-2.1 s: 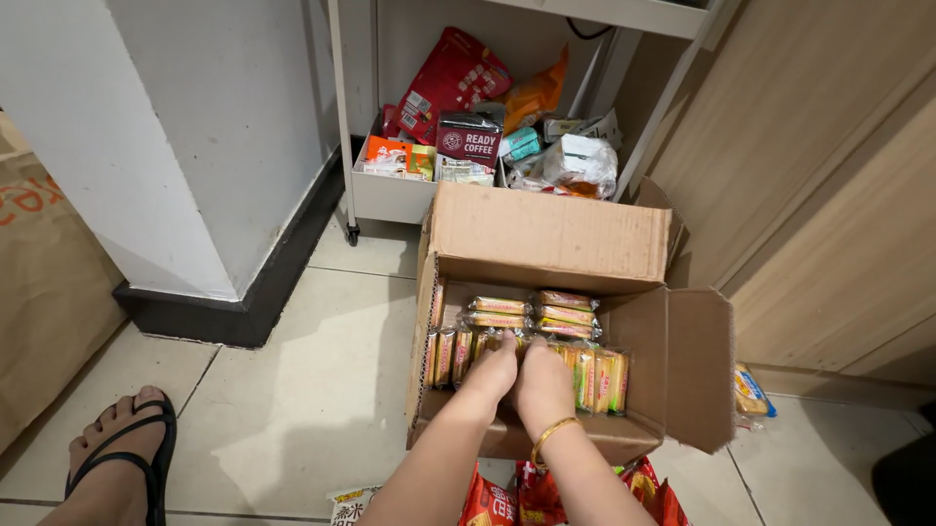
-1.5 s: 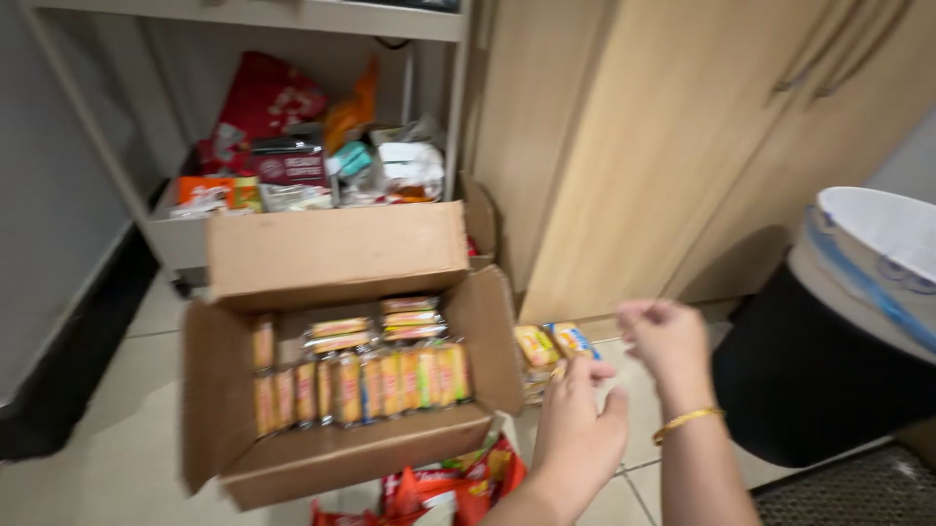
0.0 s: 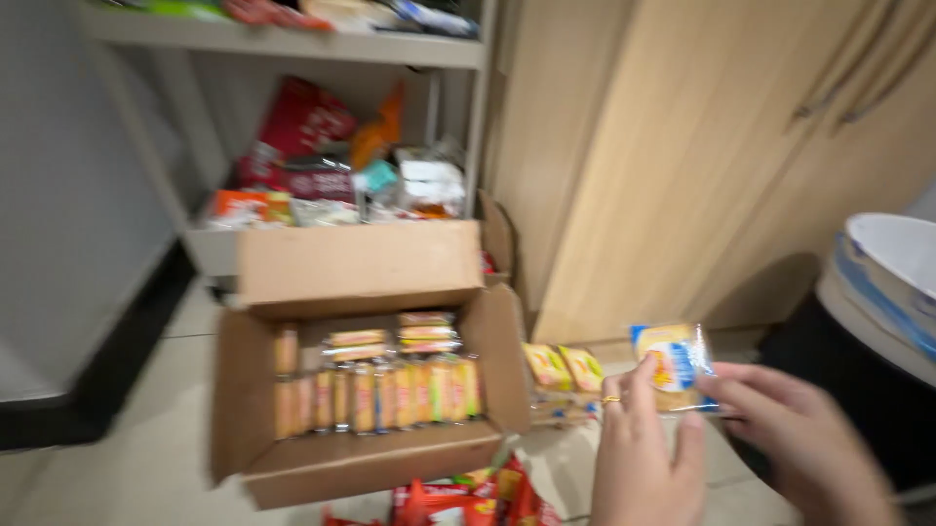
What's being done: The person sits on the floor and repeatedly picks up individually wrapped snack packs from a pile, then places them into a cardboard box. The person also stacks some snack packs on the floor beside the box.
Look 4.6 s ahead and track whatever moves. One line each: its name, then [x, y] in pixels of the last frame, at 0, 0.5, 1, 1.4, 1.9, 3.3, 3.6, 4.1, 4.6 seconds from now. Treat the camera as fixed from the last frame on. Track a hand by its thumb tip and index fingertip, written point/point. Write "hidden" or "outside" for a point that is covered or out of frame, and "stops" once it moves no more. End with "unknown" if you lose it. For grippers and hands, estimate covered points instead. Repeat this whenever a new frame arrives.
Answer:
blue-trimmed cracker pack: [671, 365] [354, 390] [352, 401] [351, 408] stops
yellow-green cracker pack: [582, 367] [582, 367] [582, 367] [582, 367] [582, 367] [589, 368] [613, 382] [585, 343] [326, 373]
left hand: [694, 419]/[650, 353] [340, 393]/[336, 377] [336, 375]/[335, 387] [332, 375]/[334, 387] [451, 342]/[424, 319] [584, 383]/[562, 371] [647, 405]/[614, 387] [571, 371]/[542, 330] [313, 368]/[319, 373]
right hand: [724, 387]/[710, 380] [363, 414]/[397, 351] [329, 407]/[348, 377] [339, 396]/[346, 378] [453, 349]/[451, 331] [577, 384]/[580, 385] [635, 402]/[630, 399] [618, 379]/[613, 341] [324, 404]/[342, 397]

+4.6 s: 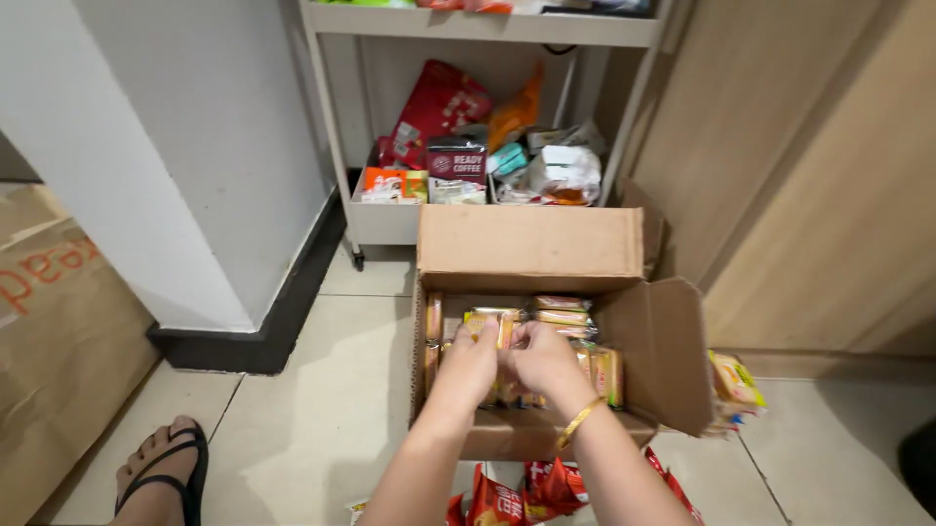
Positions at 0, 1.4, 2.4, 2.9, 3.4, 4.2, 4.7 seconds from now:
yellow-green cracker pack: [493, 327] [474, 366] stops
yellow-green cracker pack: [736, 380] [736, 380] [736, 380] [731, 363] [765, 369] [533, 329] [501, 345]
left hand: [490, 320]/[482, 327] [799, 401]/[797, 372] [713, 365]/[678, 356] [764, 378]/[740, 375] [806, 392]/[770, 373] [534, 343]/[520, 334] [454, 335]/[439, 346]
right hand: [495, 355]/[507, 350] [761, 371]/[759, 369] [733, 368]/[742, 359] [744, 381]/[747, 379] [780, 386]/[778, 383] [548, 356]/[564, 298] [434, 352]/[433, 337]

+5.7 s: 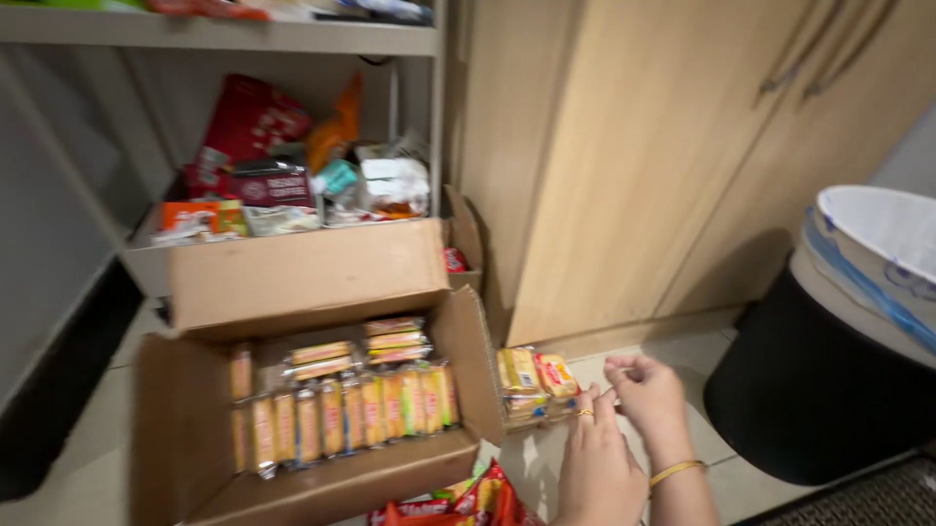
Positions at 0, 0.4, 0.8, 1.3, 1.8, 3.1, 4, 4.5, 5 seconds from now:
yellow cracker pack with barcode: [518, 370] [522, 363] [530, 364] [635, 347] [370, 368] hidden [248, 457] stops
yellow-green cracker pack: hidden hidden hidden [549, 392] hidden hidden [519, 387] [513, 386] [587, 383]
left hand: [617, 445]/[608, 394] [538, 379]/[505, 357] [536, 376]/[512, 361] [634, 383]/[606, 339] [343, 395]/[345, 359] [254, 407]/[273, 379] [544, 410]/[515, 392] [521, 406]/[504, 389] [582, 408]/[566, 381]
right hand: [609, 367]/[608, 364] [555, 373]/[559, 375] [549, 377]/[552, 378] [661, 366]/[660, 347] [368, 405]/[381, 380] [306, 394]/[302, 382] [544, 384]/[549, 382] [522, 382]/[530, 390] [607, 386]/[612, 381]

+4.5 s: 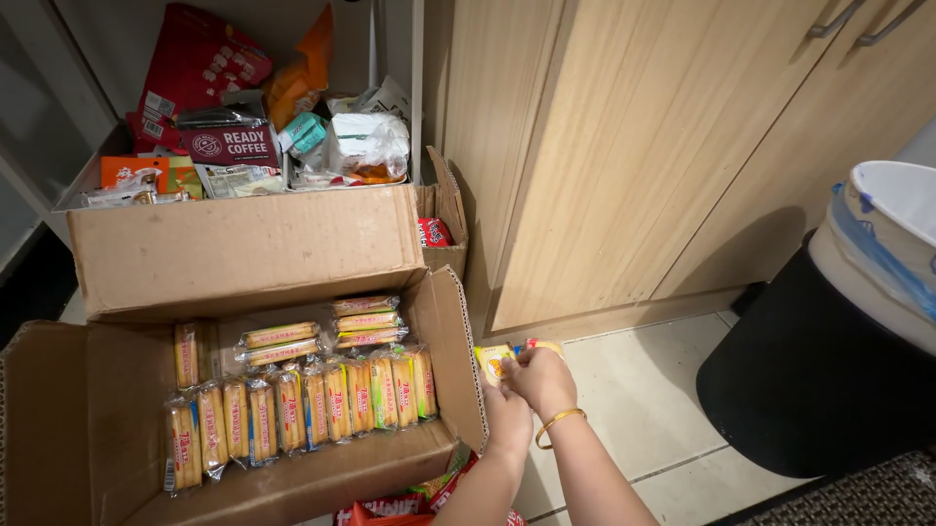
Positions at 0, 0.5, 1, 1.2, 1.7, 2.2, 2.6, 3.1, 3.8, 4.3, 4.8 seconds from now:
yellow-green cracker pack: [496, 362] [578, 366] [536, 293] [382, 302] [352, 339] [367, 349] [381, 345] stops
red-trimmed cracker pack: [543, 348] [543, 348] [543, 348] [543, 348] [543, 348] [543, 348] [543, 348] [543, 348] [558, 351] [635, 336] [343, 363]
left hand: [504, 386]/[486, 366] [571, 399]/[555, 367] [488, 380]/[475, 322] [300, 355]/[322, 317] [309, 383]/[299, 349] [325, 389]/[321, 345] [425, 342]/[410, 280] [588, 377]/[570, 355] [576, 363]/[551, 350] [641, 371]/[620, 346] [272, 437]/[236, 374]
right hand: [505, 361]/[514, 370] [601, 373]/[606, 366] [564, 350]/[581, 291] [347, 344]/[382, 298] [352, 337]/[338, 327] [363, 362]/[343, 340] [443, 311]/[450, 280] [580, 371]/[603, 356] [573, 367]/[575, 366] [654, 370]/[673, 343] [339, 421]/[337, 364]

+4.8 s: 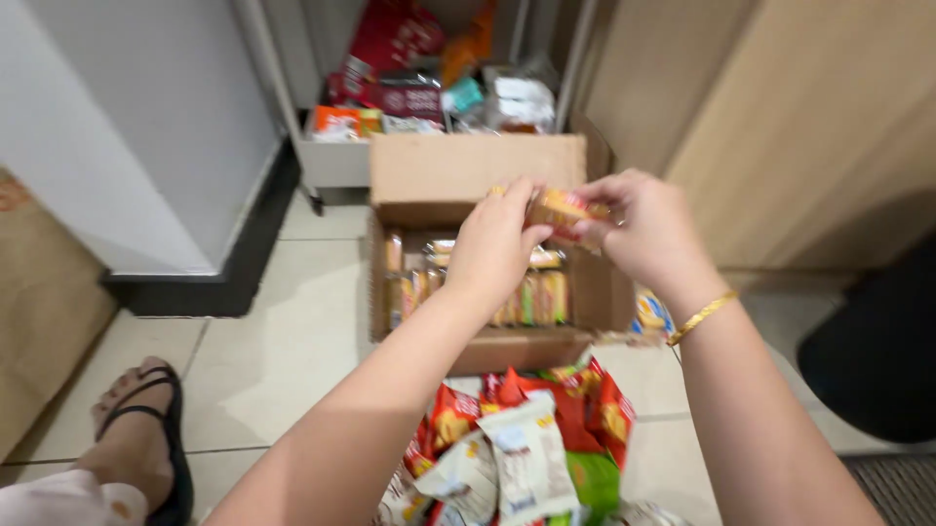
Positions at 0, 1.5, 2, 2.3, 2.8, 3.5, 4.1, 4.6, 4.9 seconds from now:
red-trimmed cracker pack: [565, 213] hidden [532, 235] stops
blue-trimmed cracker pack: [632, 291] [632, 291] [632, 291] [632, 291] [625, 295] [628, 315] [739, 237] [507, 205] [508, 226]
blue-trimmed cracker pack: [652, 311] [652, 311] [652, 311] [652, 311] [653, 291] [649, 305] stops
left hand: [547, 231]/[538, 188] [590, 223]/[592, 181] [697, 311]/[689, 277] [657, 311]/[630, 295] [625, 313]/[608, 293] [625, 328]/[609, 319] [686, 255]/[657, 181] [473, 245]/[475, 213] [484, 264]/[490, 217]
right hand: [580, 232]/[582, 200] [603, 218]/[600, 210] [699, 289]/[705, 285] [652, 313]/[664, 306] [652, 305]/[669, 297] [665, 302]/[682, 297] [748, 253]/[754, 233] [529, 217]/[522, 202] [537, 232]/[523, 215]

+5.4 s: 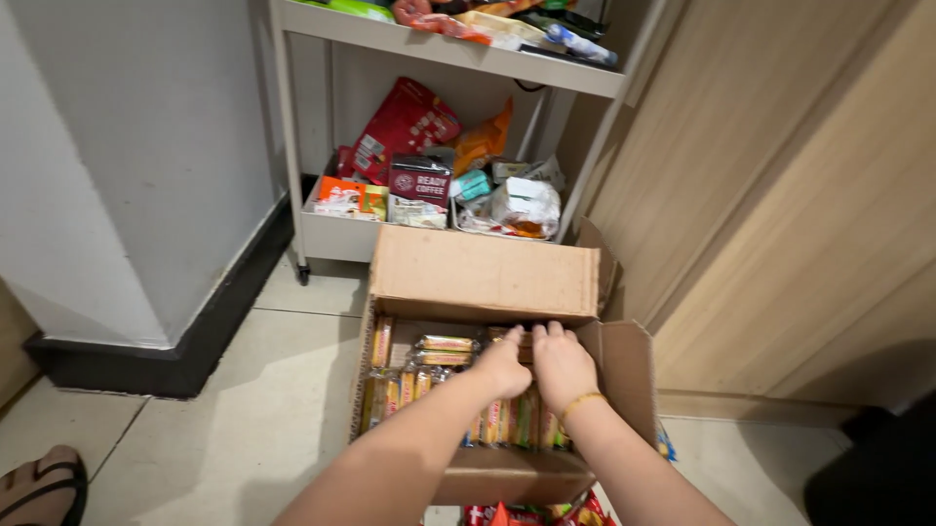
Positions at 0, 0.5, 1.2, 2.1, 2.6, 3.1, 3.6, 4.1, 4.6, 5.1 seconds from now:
blue-trimmed cracker pack: [525, 342] [550, 339] [541, 329] stops
blue-trimmed cracker pack: [665, 443] [665, 443] [653, 417] [765, 430] [586, 333] [531, 344] [491, 352] [461, 358] stops
red-trimmed cracker pack: hidden hidden hidden [666, 437] [666, 437] [666, 437] [666, 437] [666, 437] [643, 429] [710, 422]
left hand: [519, 373]/[519, 322] [552, 370]/[554, 337] [743, 488]/[746, 458] [760, 436]/[775, 388] [558, 342]/[565, 317] [454, 365]/[460, 365] [452, 372]/[461, 348] [799, 444]/[807, 419] [658, 455]/[634, 424] [721, 446]/[697, 423]
right hand: [547, 353]/[540, 333] [687, 334]/[679, 332] [653, 432]/[664, 436] [769, 447]/[768, 430] [618, 353]/[613, 328] [495, 368]/[485, 352] [505, 372]/[487, 348] [771, 400]/[769, 396] [668, 447]/[672, 445] [723, 432]/[729, 436]

